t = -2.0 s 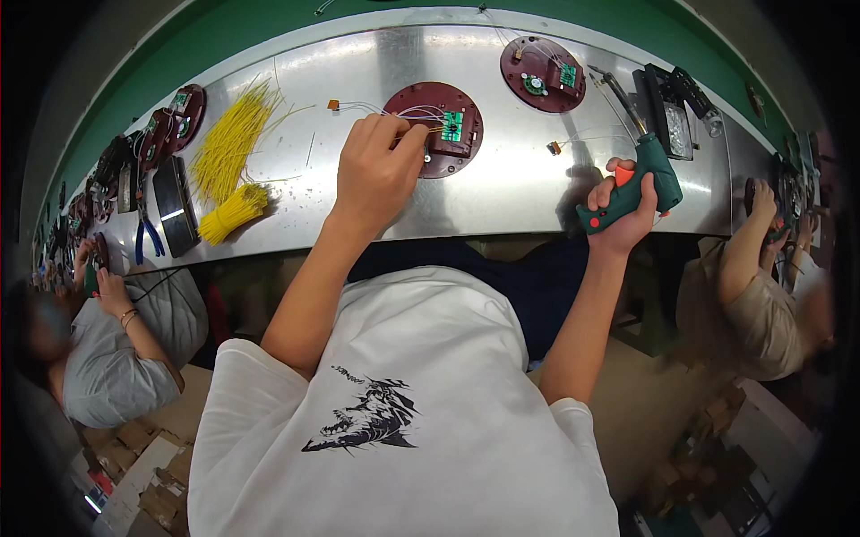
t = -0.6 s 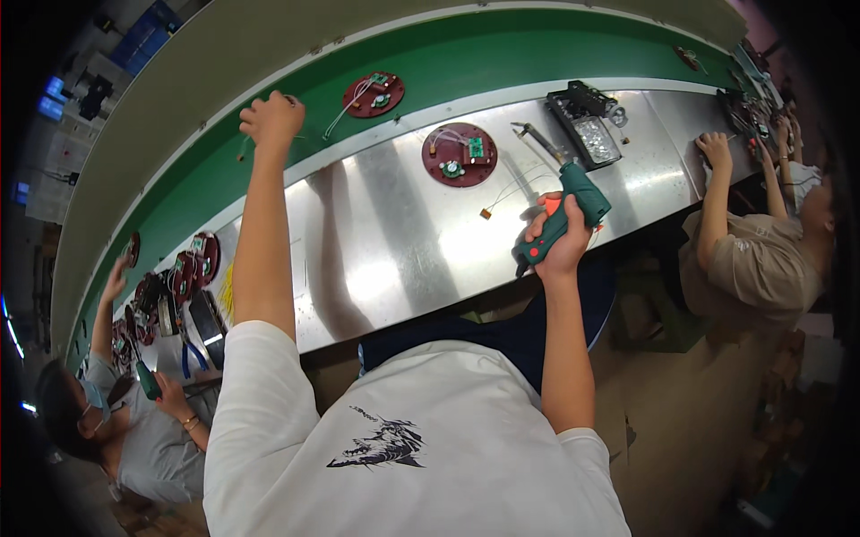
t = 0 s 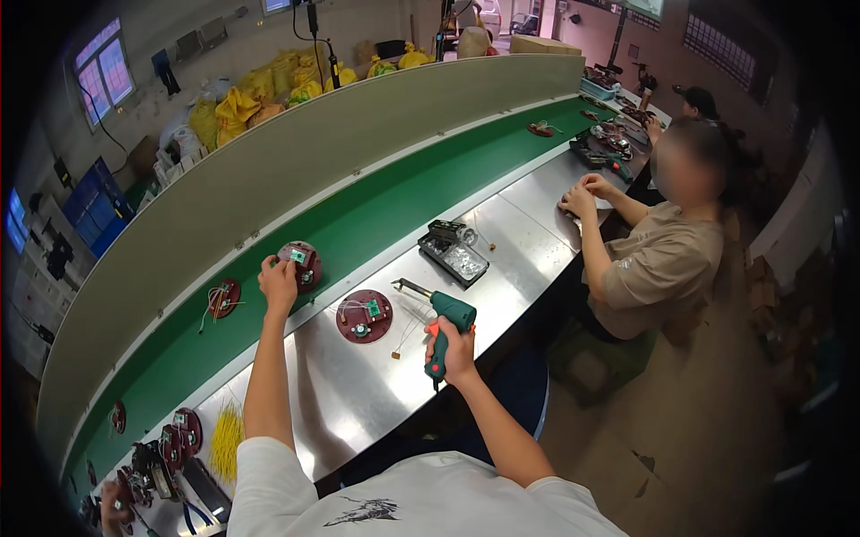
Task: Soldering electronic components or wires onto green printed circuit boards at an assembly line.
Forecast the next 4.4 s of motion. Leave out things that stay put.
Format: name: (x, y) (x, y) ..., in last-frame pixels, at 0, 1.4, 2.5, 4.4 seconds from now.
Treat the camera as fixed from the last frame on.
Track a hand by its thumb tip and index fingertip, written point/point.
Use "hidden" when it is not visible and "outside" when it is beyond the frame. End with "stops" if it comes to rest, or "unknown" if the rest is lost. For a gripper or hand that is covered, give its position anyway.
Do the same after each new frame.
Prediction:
green soldering gun: (450, 315) (463, 306) (458, 307) (423, 394)
maroon disc with circuit board: (298, 267) (334, 400) stops
thin yellow wires: hidden hidden (225, 398) (338, 397)
left hand: (289, 263)/(289, 266) (226, 415)/(224, 411) (223, 399)/(223, 395) (337, 405)/(334, 403)
right hand: (444, 316)/(434, 323) (457, 306)/(441, 317) (456, 310)/(440, 321) (419, 416)/(407, 403)

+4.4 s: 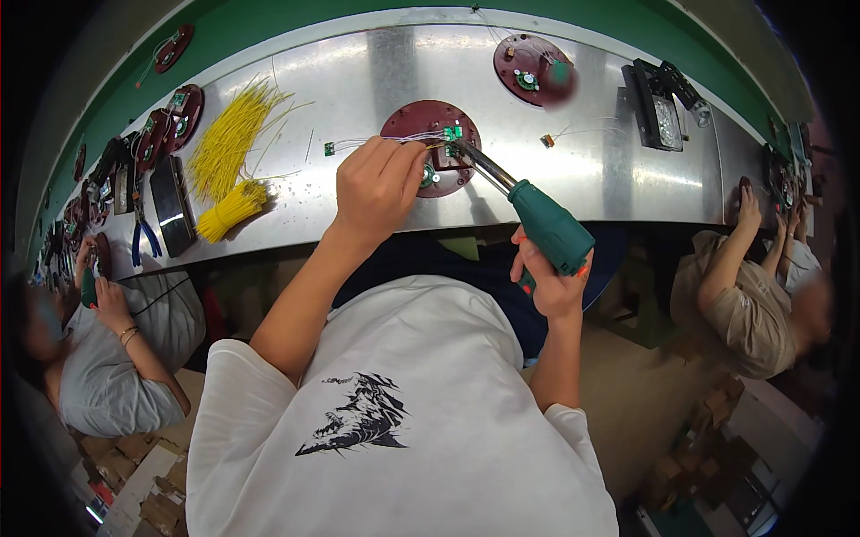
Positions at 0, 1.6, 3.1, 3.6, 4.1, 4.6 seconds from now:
green soldering gun: (548, 224) (560, 227) (569, 233) (589, 218) (585, 213) (584, 228)
thin yellow wires: (430, 146) (423, 146) (372, 119) (475, 186) (508, 203) (526, 226)
left hand: (420, 156)/(420, 150) (415, 155)/(417, 146) (372, 125)/(376, 120) (465, 177)/(468, 169) (498, 207)/(500, 198) (512, 249)/(510, 248)
right hand: (524, 245)/(520, 218) (531, 244)/(530, 217) (541, 250)/(539, 215) (504, 212)/(537, 181) (517, 206)/(545, 188) (528, 209)/(549, 197)

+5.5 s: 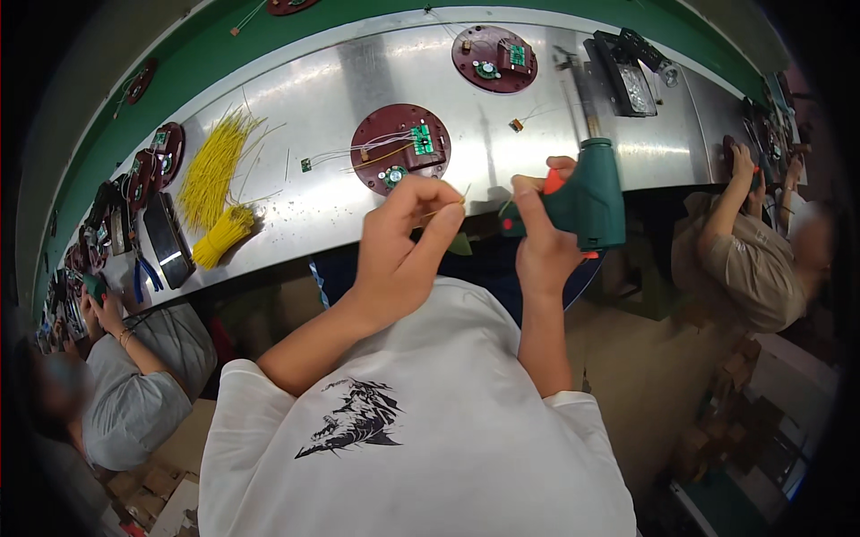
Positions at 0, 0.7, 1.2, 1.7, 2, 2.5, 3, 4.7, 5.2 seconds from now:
green soldering gun: (595, 192) (590, 202) (562, 221) (530, 229) (527, 227) (539, 217) (559, 214) (604, 219) (615, 233)
maroon disc with circuit board: (400, 149) (400, 149) (400, 149) (400, 149) (400, 149) (400, 149) (400, 149) (362, 18) outside
thin yellow wires: (457, 203) (403, 168) (401, 152) (410, 150) (411, 149) (410, 148) (409, 145) hidden hidden
left hand: (454, 212)/(453, 205) (391, 177)/(392, 173) (382, 163)/(386, 155) (401, 168)/(403, 152) (401, 167)/(405, 151) (400, 167)/(404, 153) (399, 166)/(404, 152) (355, 55)/(343, 26) outside
right hand: (522, 184)/(558, 169) (517, 192)/(546, 176) (524, 223)/(533, 202) (503, 240)/(506, 211) (495, 241)/(501, 221) (509, 237)/(507, 212) (527, 228)/(526, 197) (578, 213)/(581, 201) (590, 228)/(591, 216)

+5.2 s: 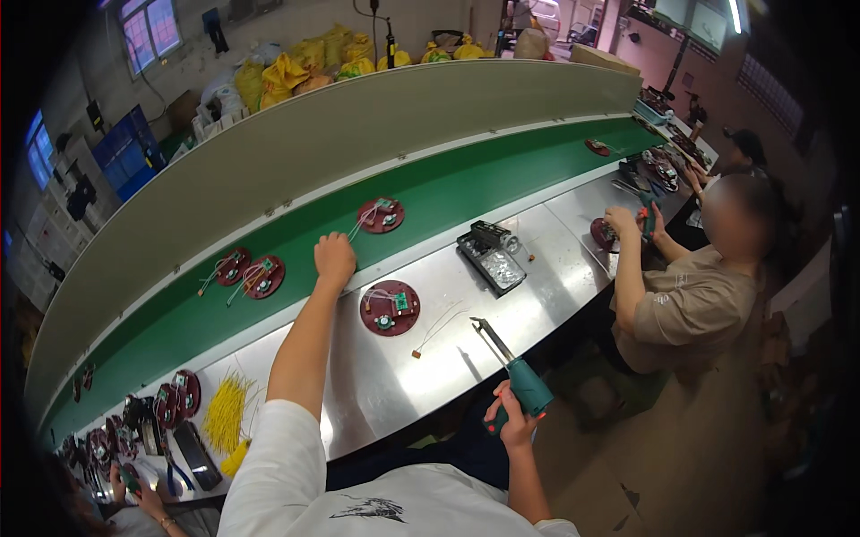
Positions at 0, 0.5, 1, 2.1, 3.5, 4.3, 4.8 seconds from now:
green soldering gun: (527, 385) (530, 389) (545, 394) (545, 395) (526, 372) (495, 301) (497, 300)
maroon disc with circuit board: (382, 215) (362, 245) (352, 243) (340, 342) stops
maroon disc with circuit board: (232, 266) (232, 266) (232, 266) (281, 236) (328, 425) (342, 404) (344, 408)
left hand: (350, 247)/(345, 242) (348, 238)/(333, 236) (342, 231)/(337, 233) (287, 245)/(275, 236) (337, 402)/(325, 380) (349, 400)/(344, 387) (331, 395)/(329, 391)
right hand: (503, 393)/(502, 384) (508, 393)/(503, 390) (525, 399)/(517, 397) (527, 399)/(518, 399) (511, 379)/(498, 377) (484, 305)/(470, 313) (492, 301)/(475, 308)

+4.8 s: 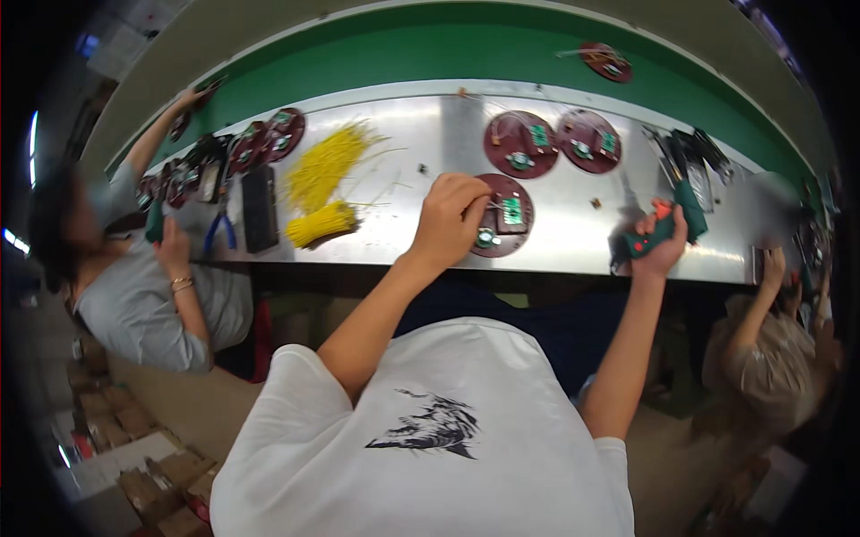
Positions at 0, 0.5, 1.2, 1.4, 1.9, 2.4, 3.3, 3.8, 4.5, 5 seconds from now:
green soldering gun: (685, 212) (682, 205) (676, 202) (674, 200) (675, 203) (676, 202) (675, 203) (589, 293) (577, 295) (583, 289)
thin yellow wires: hidden (343, 147) (406, 151) (398, 159) (398, 157) (414, 163) (439, 194) (481, 211) stops
left hand: (480, 194)/(480, 188) (337, 149)/(336, 144) (405, 156)/(404, 149) (423, 186)/(421, 178) (416, 183)/(419, 174) (434, 184)/(438, 175) (440, 187)/(439, 184) (474, 221)/(478, 215) stops
right hand: (679, 209)/(662, 203) (675, 204)/(661, 200) (668, 203)/(652, 198) (665, 202)/(650, 198) (667, 203)/(652, 200) (665, 203)/(650, 200) (665, 206)/(651, 201) (570, 300)/(572, 281) (555, 307)/(558, 288) (560, 304)/(561, 288)

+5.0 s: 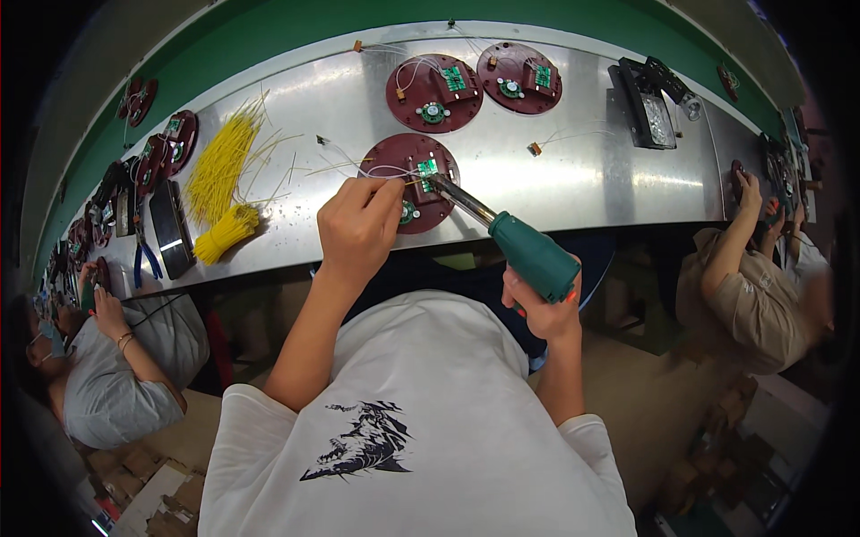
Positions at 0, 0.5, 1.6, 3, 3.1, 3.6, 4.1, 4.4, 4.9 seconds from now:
green soldering gun: (532, 255) (602, 195) (591, 242) (617, 188) (624, 166) (620, 158) (623, 171) (625, 164) (620, 158)
maroon disc with circuit board: (408, 183) (408, 183) (408, 183) (408, 183) (408, 183) (408, 183) (417, 163) (373, 14) (382, 5)
maroon disc with circuit board: (142, 102) (142, 102) (142, 102) (142, 102) (142, 102) (142, 102) (142, 102) (142, 102) (250, 11)
thin yellow wires: (402, 180) (405, 174) (410, 184) (409, 179) (409, 180) (403, 175) (385, 91) (377, 53) (367, 7)
left hand: (395, 197)/(399, 183) (396, 193)/(401, 181) (391, 202)/(397, 191) (400, 197)/(404, 187) (400, 197)/(404, 187) (399, 195)/(398, 184) (416, 181)/(416, 135) (386, 15)/outside (271, 17)/outside
right hand: (506, 276)/(505, 257) (574, 212)/(559, 191) (569, 249)/(555, 222) (590, 199)/(580, 169) (604, 169)/(585, 150) (608, 162)/(583, 154) (614, 171)/(592, 163) (617, 161)/(595, 155) (610, 158)/(589, 153)

